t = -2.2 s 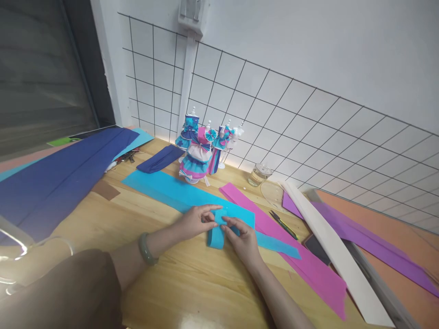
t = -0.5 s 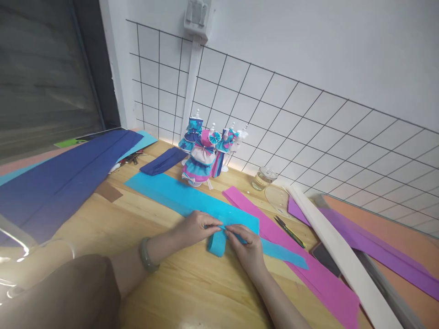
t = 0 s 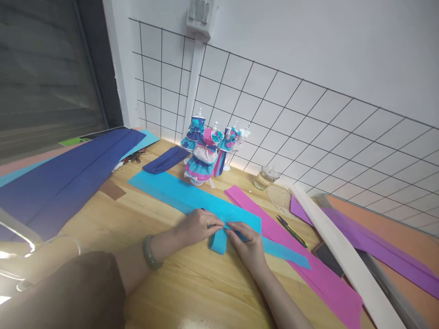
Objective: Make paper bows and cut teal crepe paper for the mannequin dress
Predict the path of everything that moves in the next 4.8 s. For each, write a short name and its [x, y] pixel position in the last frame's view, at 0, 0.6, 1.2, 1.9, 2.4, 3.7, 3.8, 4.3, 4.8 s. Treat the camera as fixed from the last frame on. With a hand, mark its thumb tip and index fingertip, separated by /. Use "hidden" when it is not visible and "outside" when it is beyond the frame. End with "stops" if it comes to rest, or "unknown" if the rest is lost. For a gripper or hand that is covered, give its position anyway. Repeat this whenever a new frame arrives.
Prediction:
right hand: [229, 231]/[225, 225] [228, 232]/[224, 229] [228, 232]/[227, 229] [224, 234]/[229, 245] [228, 231]/[229, 230] [226, 232]/[229, 237] [225, 233]/[230, 240] [228, 233]/[226, 229] [232, 234]/[226, 232]

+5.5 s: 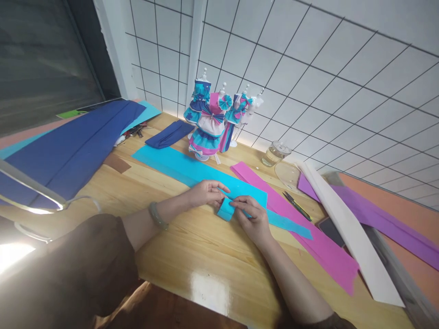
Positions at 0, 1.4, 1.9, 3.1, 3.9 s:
left hand: [228, 197]/[229, 193] [230, 206]/[233, 195] [231, 204]/[234, 192] [229, 200]/[231, 182] [230, 201]/[232, 197]
right hand: [239, 209]/[228, 205] [236, 201]/[235, 205] [237, 201]/[237, 198] [235, 204]/[238, 191] [233, 204]/[232, 196]

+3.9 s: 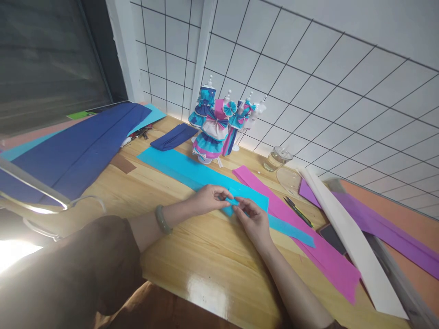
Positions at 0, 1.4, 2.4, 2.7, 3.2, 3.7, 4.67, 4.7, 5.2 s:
right hand: [235, 207]/[235, 199] [235, 208]/[232, 202] [235, 208]/[233, 207] [233, 208]/[232, 201] [237, 207]/[238, 210] [235, 208]/[238, 207] [242, 210]/[237, 209] stops

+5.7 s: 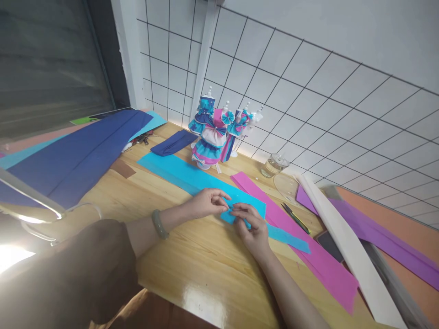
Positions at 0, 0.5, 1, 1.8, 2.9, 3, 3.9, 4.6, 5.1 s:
narrow teal crepe paper strip: [228, 216] [228, 215] [228, 215] [232, 214] [234, 222] [234, 222] [236, 204] [224, 199] [227, 241]
left hand: [229, 210]/[231, 201] [230, 210]/[232, 203] [230, 208]/[229, 211] [231, 210]/[224, 210] [231, 208]/[225, 213] [231, 207]/[226, 212] [234, 221]/[234, 215] [219, 193]/[231, 209] [229, 199]/[238, 206]
right hand: [240, 218]/[230, 215] [232, 214]/[229, 214] [233, 213]/[230, 214] [233, 213]/[233, 217] [237, 214]/[231, 211] [237, 214]/[232, 211] [236, 219]/[232, 206] [265, 207]/[267, 192] [256, 205]/[251, 200]

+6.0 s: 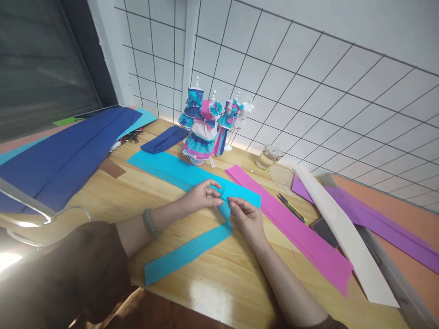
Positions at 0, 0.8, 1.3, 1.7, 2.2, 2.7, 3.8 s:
left hand: [223, 202]/[221, 190] [223, 203]/[223, 200] [223, 206]/[224, 199] [223, 204]/[224, 200] [221, 201]/[223, 202] [221, 203]/[223, 203] [224, 197]/[227, 194]

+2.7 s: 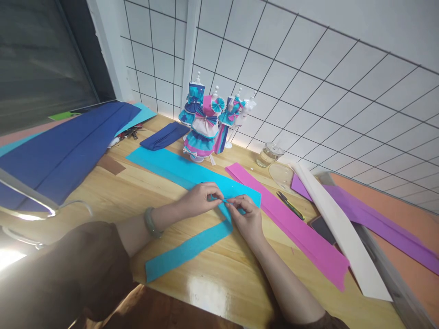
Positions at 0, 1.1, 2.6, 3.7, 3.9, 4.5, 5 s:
narrow teal crepe paper strip: [204, 239] [205, 240] [199, 243] [195, 246] [195, 246] stops
left hand: [223, 201]/[224, 201] [226, 194]/[227, 192] [230, 205]/[229, 206] unknown
right hand: [229, 204]/[227, 202] [238, 199]/[235, 200] [232, 207]/[230, 203] [233, 211]/[225, 204] [229, 214]/[224, 204] [231, 205]/[229, 199] [233, 203]/[231, 204]

